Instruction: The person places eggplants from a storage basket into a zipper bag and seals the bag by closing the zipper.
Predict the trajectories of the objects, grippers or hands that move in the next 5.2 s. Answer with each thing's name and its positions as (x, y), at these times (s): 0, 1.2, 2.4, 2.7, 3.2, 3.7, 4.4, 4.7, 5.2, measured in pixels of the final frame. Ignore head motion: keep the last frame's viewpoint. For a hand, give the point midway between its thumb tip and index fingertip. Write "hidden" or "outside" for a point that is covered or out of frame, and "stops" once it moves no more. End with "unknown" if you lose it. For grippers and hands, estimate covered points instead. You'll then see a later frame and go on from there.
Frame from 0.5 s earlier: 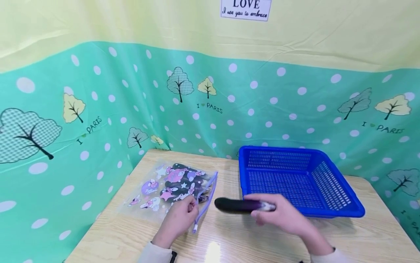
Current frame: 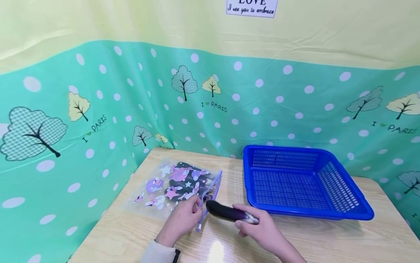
dark purple eggplant: (230, 213) (185, 202) (178, 205) (179, 207) (179, 207) (179, 207) hidden hidden hidden
clear zipper bag with cartoon print: (175, 188) (175, 187) (174, 187) (177, 190) (179, 191) (178, 191) (183, 184) (188, 189) (193, 187)
left hand: (199, 210) (197, 211) (201, 215) (205, 226) (205, 221) (193, 241) (191, 196) (199, 177) (195, 168)
right hand: (231, 218) (194, 211) (204, 207) (224, 198) (247, 196) (218, 217) (194, 195) (198, 173) (205, 173)

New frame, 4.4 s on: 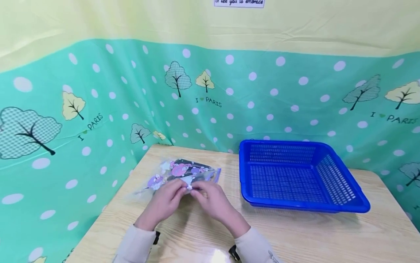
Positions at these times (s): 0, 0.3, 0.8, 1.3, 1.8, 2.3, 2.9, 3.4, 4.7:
clear zipper bag with cartoon print: (176, 180) (179, 185) (184, 183) (184, 184) (181, 183) (179, 183) (161, 184) (152, 183) (181, 215)
left hand: (184, 192) (190, 173) (186, 164) (186, 167) (184, 165) (169, 160) (127, 156) (108, 157) unknown
right hand: (187, 190) (189, 169) (197, 169) (195, 171) (190, 172) (192, 171) (193, 173) (194, 175) (210, 174)

